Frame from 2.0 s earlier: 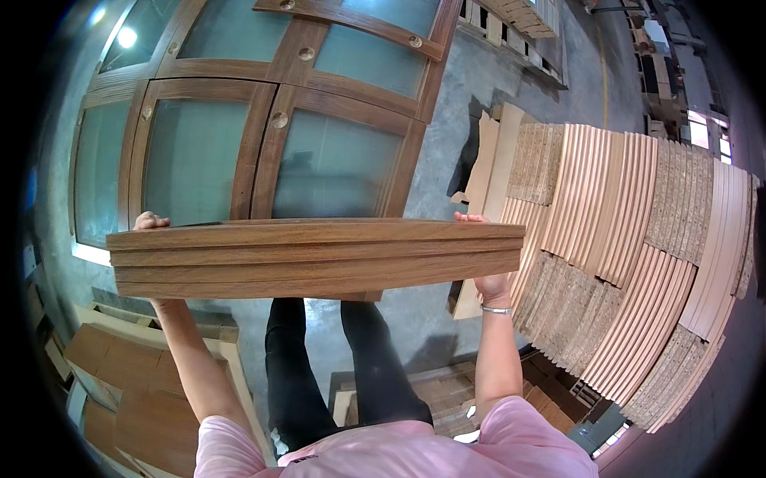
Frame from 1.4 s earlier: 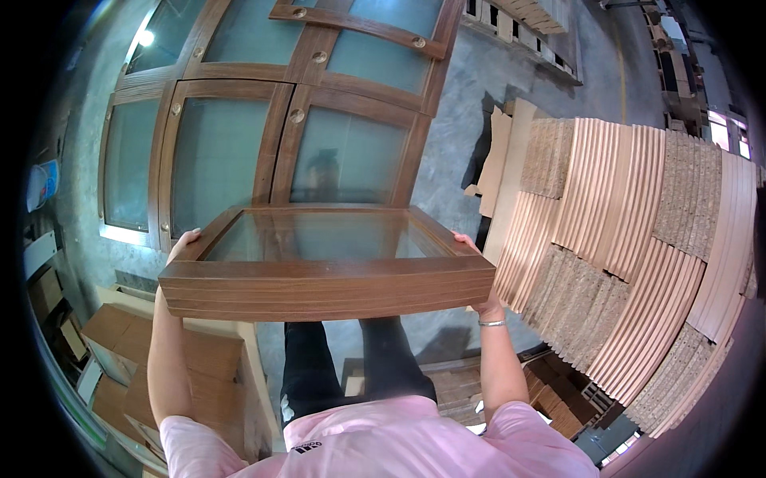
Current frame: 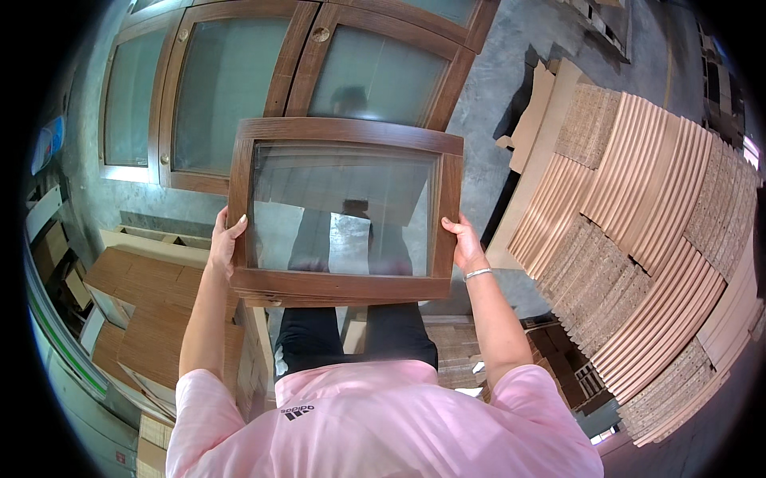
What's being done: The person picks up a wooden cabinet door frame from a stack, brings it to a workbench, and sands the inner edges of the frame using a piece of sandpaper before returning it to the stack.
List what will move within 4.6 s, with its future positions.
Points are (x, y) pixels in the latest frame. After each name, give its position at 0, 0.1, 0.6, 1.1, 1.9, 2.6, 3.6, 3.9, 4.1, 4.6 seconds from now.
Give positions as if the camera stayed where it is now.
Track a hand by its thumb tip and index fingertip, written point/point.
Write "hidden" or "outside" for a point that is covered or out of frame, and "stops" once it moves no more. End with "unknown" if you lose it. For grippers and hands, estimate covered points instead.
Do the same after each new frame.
wooden cabinet door with glass panel: (345, 206) (345, 205) (349, 194) (353, 126) (358, 121) (342, 124) (345, 140) (347, 140) (347, 140) (353, 137)
wooden cabinet door with glass panel: (345, 212) (345, 211) (349, 200) (353, 134) (357, 127) (342, 129) (346, 144) (348, 144) (348, 144) (354, 141)
wooden cabinet door with glass panel: (345, 219) (345, 218) (349, 207) (352, 142) (356, 134) (342, 134) (347, 148) (349, 148) (349, 148) (355, 145)
left hand: (246, 215)/(239, 204) (246, 213)/(239, 202) (247, 202)/(239, 190) (253, 123)/(241, 105) (258, 122)/(250, 111) (254, 218)/(248, 220) (299, 195)/(305, 193) (258, 205)/(244, 213) (237, 173)/(218, 170) (251, 139)/(250, 136)
right hand: (443, 220)/(443, 206) (444, 219)/(443, 205) (451, 209)/(450, 196) (450, 164)/(455, 152) (448, 163)/(454, 148) (399, 69)/(416, 39) (376, 87)/(377, 66) (411, 78)/(440, 48) (462, 147)/(481, 145) (438, 165)/(448, 163)

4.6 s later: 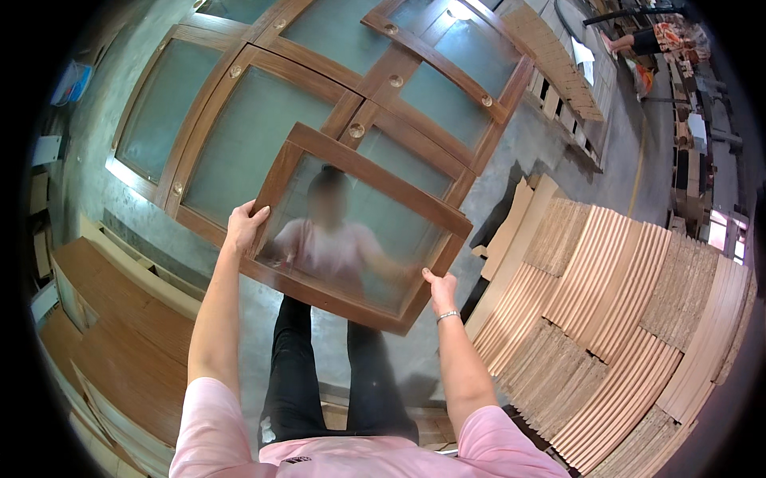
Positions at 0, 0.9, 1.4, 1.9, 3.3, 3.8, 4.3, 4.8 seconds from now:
left hand: (267, 208)/(265, 203) (228, 242)/(220, 234) (341, 298)/(345, 294) (349, 300)/(351, 298) (339, 294)/(321, 297) (272, 273)/(274, 270) (261, 275)/(267, 274) (299, 290)/(300, 295)
right hand: (425, 270)/(433, 269) (443, 243)/(474, 225) (439, 234)/(449, 210) (443, 239)/(452, 218) (399, 195)/(396, 181) (387, 189)/(391, 169) stops

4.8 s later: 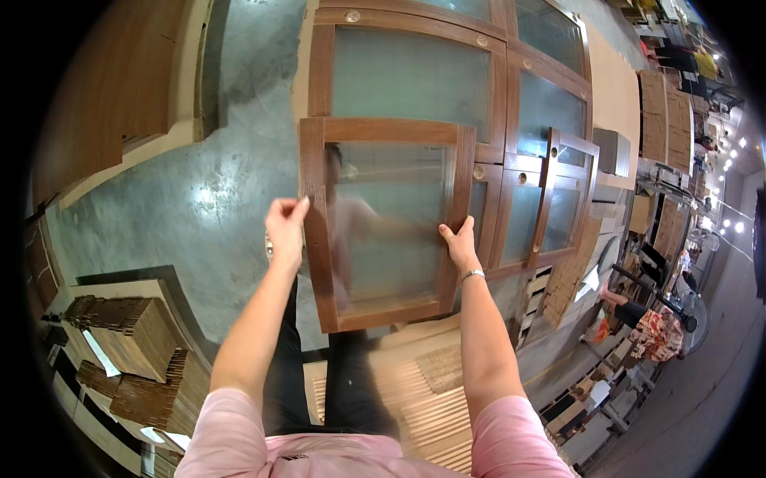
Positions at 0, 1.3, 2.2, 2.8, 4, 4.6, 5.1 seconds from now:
wooden cabinet door with glass panel: (387, 225) (393, 225) (496, 238) (499, 212) (489, 201) (486, 207) (481, 204)
wooden cabinet door with glass panel: (385, 227) (357, 211) (357, 211) (357, 211) (350, 209) (339, 214) (337, 212)
wooden cabinet door with glass panel: (384, 229) (354, 215) (354, 215) (354, 215) hidden hidden hidden
left hand: (306, 202)/(299, 205) (312, 268)/(304, 244) (447, 256)/(444, 237) (461, 230)/(457, 219) (313, 206)/(297, 197) (299, 216)/(282, 201) (297, 207)/(284, 201)
right hand: (440, 226)/(459, 215) (434, 300)/(431, 306) (504, 285)/(503, 289) (503, 266)/(500, 267) (495, 271)/(481, 269) (502, 273)/(488, 270) (491, 270)/(479, 275)

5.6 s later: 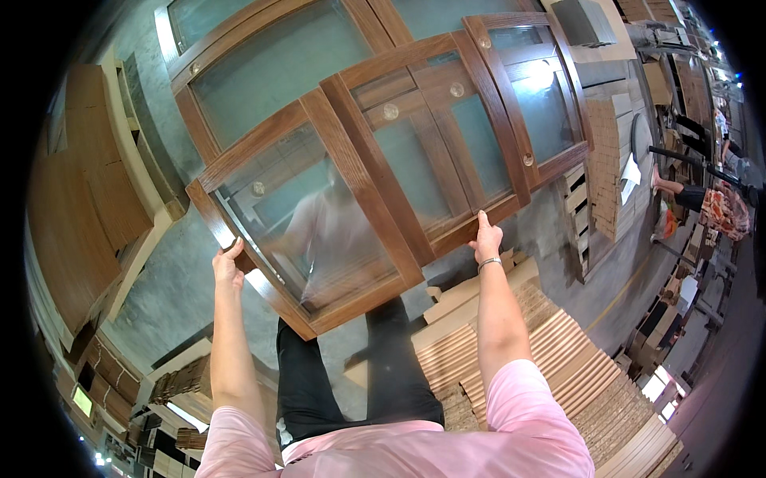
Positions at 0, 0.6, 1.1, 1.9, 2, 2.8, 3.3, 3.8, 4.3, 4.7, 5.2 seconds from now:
left hand: (241, 239)/(237, 236) (241, 233)/(237, 232) (240, 233)/(236, 231) (249, 251)/(258, 253) (248, 252)/(257, 254) (253, 254)/(258, 255) (249, 245)/(261, 247) (233, 235)/(246, 235) (230, 242)/(240, 247) (238, 254)/(241, 259) (253, 244)/(249, 249)
right hand: (481, 209)/(480, 222) (482, 212)/(482, 225) (461, 223)/(465, 229) (436, 254)/(428, 252) (432, 256)/(426, 253) (401, 266)/(413, 271) (393, 272)/(398, 271) (407, 273)/(414, 273) (404, 274)/(410, 274) (395, 280)/(402, 281) (389, 272)/(399, 271)

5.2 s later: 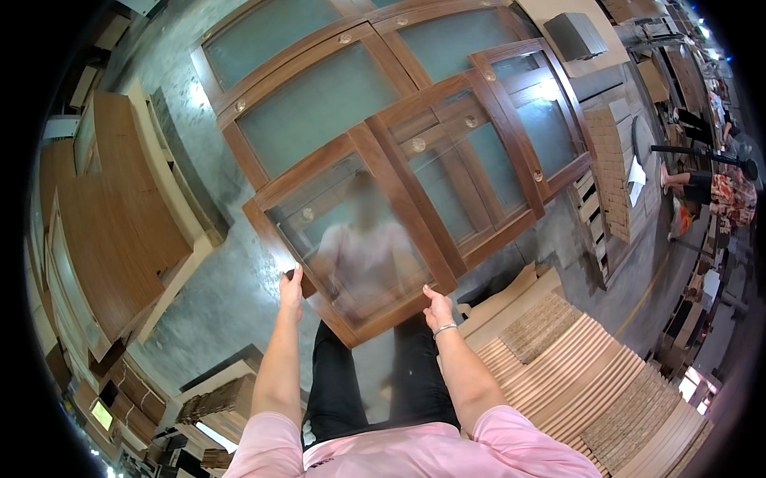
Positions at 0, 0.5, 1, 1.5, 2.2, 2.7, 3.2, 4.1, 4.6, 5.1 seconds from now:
wooden cabinet door with glass panel: (349, 237) (342, 238) (345, 262) (345, 265) (248, 75) (250, 66) (264, 68) stops
wooden cabinet door with glass panel: hidden hidden (359, 239) (359, 239) (359, 239) (359, 239) (359, 239) (359, 239) (354, 244) (339, 235)
left hand: (297, 265)/(292, 271) (296, 268)/(285, 268) (277, 266)/(268, 262) (270, 274)/(265, 268) (202, 94)/(199, 102) (207, 87)/(204, 96) (219, 99)/(212, 109) (220, 172)/(218, 175) (254, 210)/(254, 212) (240, 200)/(242, 205)
right hand: (423, 286)/(431, 285) (410, 295)/(417, 295) (398, 311)/(400, 308) (429, 299)/(425, 302) (315, 105)/(323, 122) (311, 97)/(323, 115) (315, 118)/(328, 130) (360, 233)/(373, 227) (407, 298)/(415, 299) (396, 290)/(402, 292)

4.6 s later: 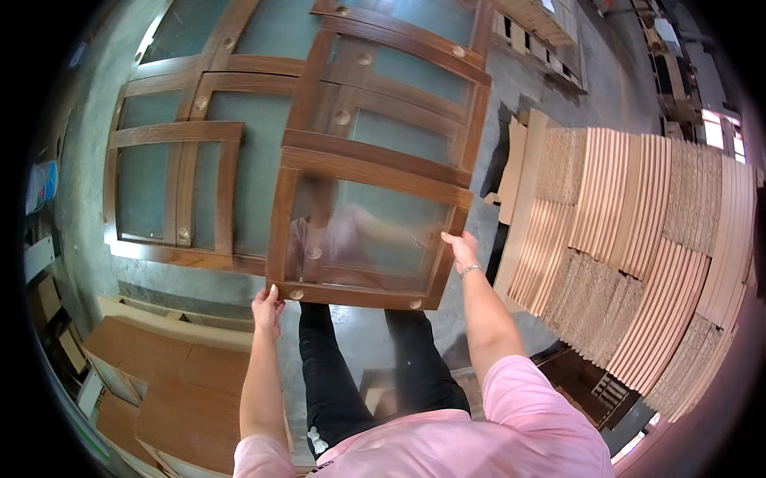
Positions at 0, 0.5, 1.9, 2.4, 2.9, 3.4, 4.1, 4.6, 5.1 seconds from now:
wooden cabinet door with glass panel: (171, 194) (171, 194) (172, 200) (183, 200) (185, 197) (182, 201) (181, 190) stops
wooden cabinet door with glass panel: (367, 235) (350, 240) (347, 231) (350, 229) (340, 229) (334, 240) stops
left hand: (273, 286)/(275, 287) (257, 290)/(261, 291) (214, 252)/(213, 266) (224, 260)/(219, 272) (226, 261)/(217, 273) (260, 303)/(249, 306) (241, 276)/(236, 278) (222, 259)/(220, 269) (236, 264)/(233, 269)
right hand: (443, 236)/(449, 231) (429, 237)/(435, 234) (435, 236)/(439, 230) (436, 236)/(441, 229) (437, 236)/(441, 230) (440, 257)/(455, 252) (403, 299)/(403, 301) (370, 305)/(371, 305) (389, 299)/(391, 299)

